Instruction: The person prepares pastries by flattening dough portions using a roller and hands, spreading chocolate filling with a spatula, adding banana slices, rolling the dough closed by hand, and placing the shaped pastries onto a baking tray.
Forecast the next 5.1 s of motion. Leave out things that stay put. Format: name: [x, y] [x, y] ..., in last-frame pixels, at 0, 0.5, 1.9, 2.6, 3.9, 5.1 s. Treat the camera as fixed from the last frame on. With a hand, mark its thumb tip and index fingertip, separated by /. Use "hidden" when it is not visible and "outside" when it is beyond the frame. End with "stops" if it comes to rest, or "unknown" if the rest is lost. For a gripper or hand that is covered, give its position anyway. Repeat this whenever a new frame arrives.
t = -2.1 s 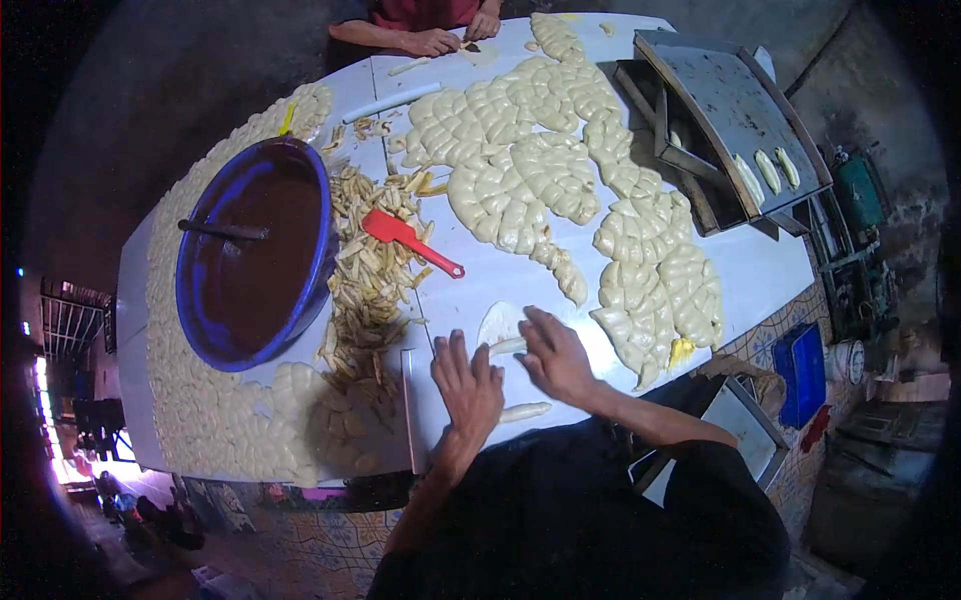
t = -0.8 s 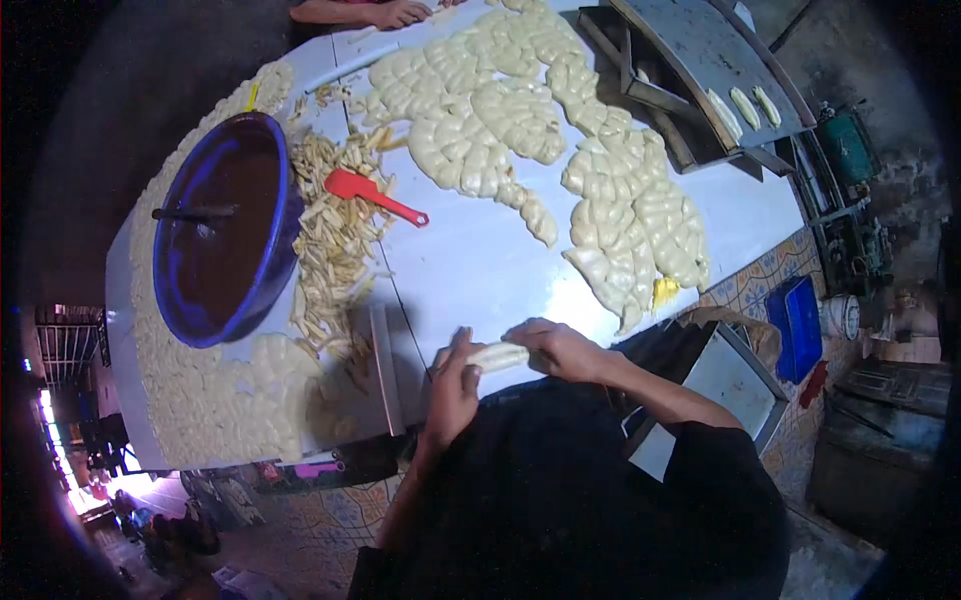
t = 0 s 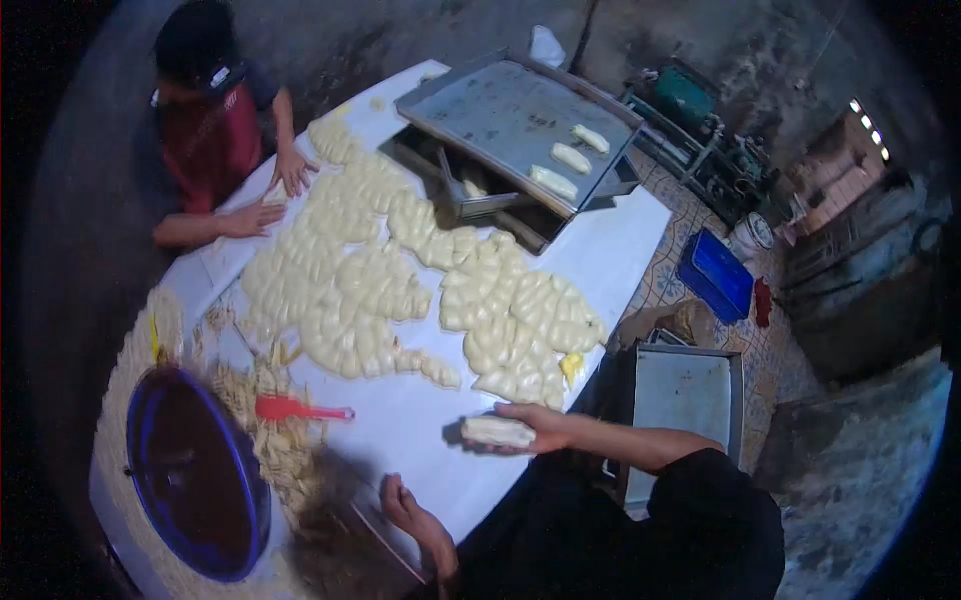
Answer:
rolled filled pastry: [497, 432] [612, 109] [617, 129] stops
dough portion: hidden hidden hidden hidden [528, 385] [441, 459]
left hand: [403, 485]/[394, 473] [415, 465]/[395, 455] [418, 507]/[399, 494] [423, 516]/[403, 506] [439, 423]/[456, 411] [480, 468]/[432, 442]
right hand: [498, 399]/[476, 413] [607, 115]/[602, 102] [432, 468]/[418, 432] [449, 478]/[434, 467] [538, 388]/[520, 364] [467, 460]/[438, 445]

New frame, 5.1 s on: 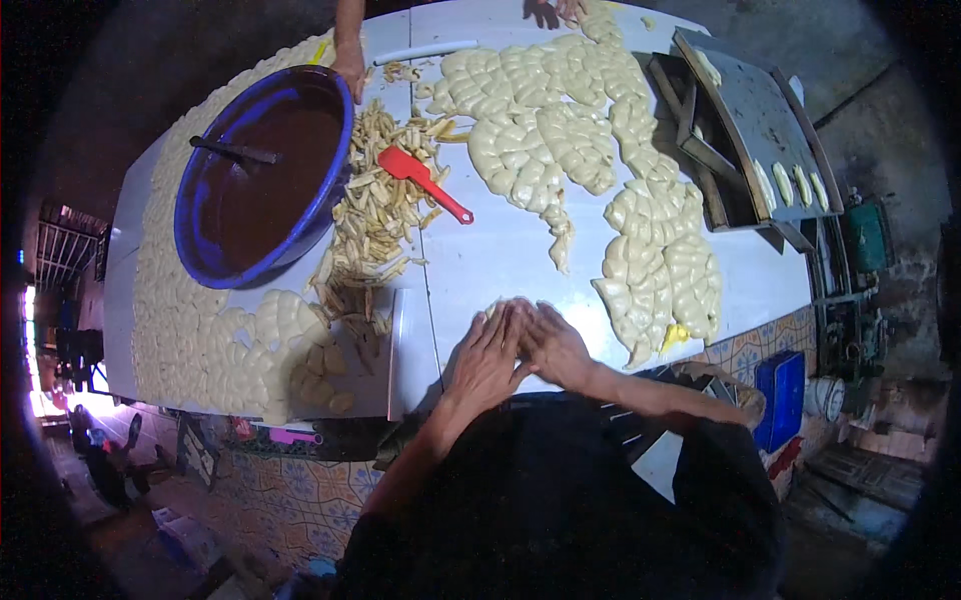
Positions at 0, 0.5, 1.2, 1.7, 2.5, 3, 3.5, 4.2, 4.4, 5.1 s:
white rolling pin: [396, 352] [404, 333] [520, 263] [509, 283] [421, 346] [403, 367] [412, 374] [412, 363] [405, 366] [393, 354]
red spatula: [422, 181] [422, 181] [422, 181] [422, 181] [423, 167] [294, 206] [293, 205] [533, 332] [536, 338] [412, 170]
dough portion: [508, 322] [509, 309] [506, 296] [506, 303] [510, 315] stops
left hand: [534, 358]/[514, 302] [426, 357]/[393, 334] [483, 234]/[460, 200] [455, 294]/[463, 270] [432, 363]/[426, 342] [447, 369]/[436, 351] [446, 374]/[436, 358] [424, 370]/[415, 343] [418, 374]/[406, 348] [427, 359]/[410, 337]
right hand: [525, 345]/[514, 310] [536, 333]/[530, 303] [525, 246]/[525, 225] [536, 289]/[532, 267] [443, 185]/[451, 168] [324, 184]/[316, 187] [311, 191]/[322, 191] [554, 352]/[539, 328] [576, 356]/[558, 329] [364, 229]/[371, 213]

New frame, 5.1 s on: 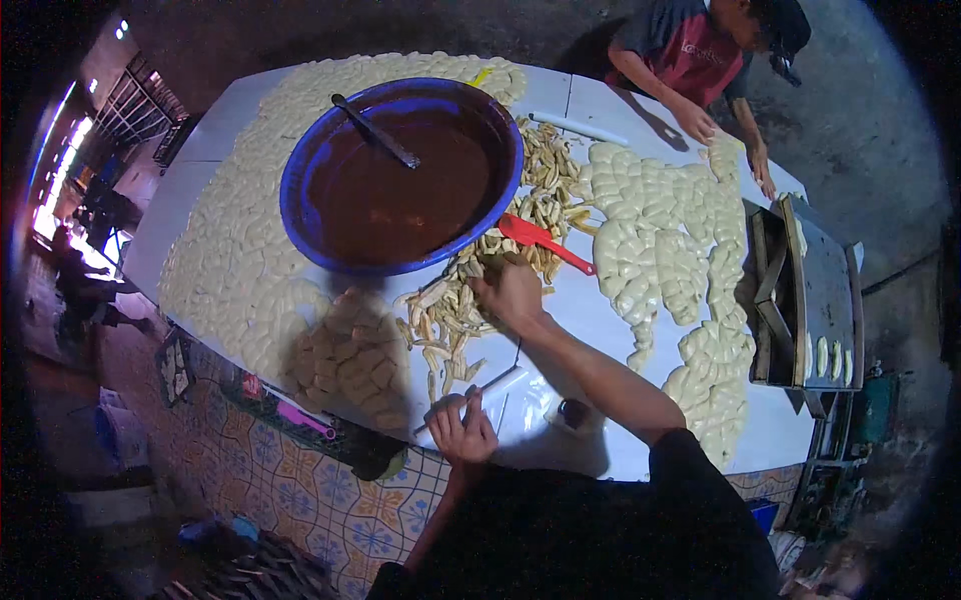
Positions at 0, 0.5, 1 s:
banana slice: hidden [514, 273] [574, 368]
left hand: [481, 410]/[476, 385] [475, 406]/[472, 380] [494, 397]/[490, 369]
right hand: [477, 273]/[485, 260] [514, 284]/[505, 263] [584, 371]/[577, 356]

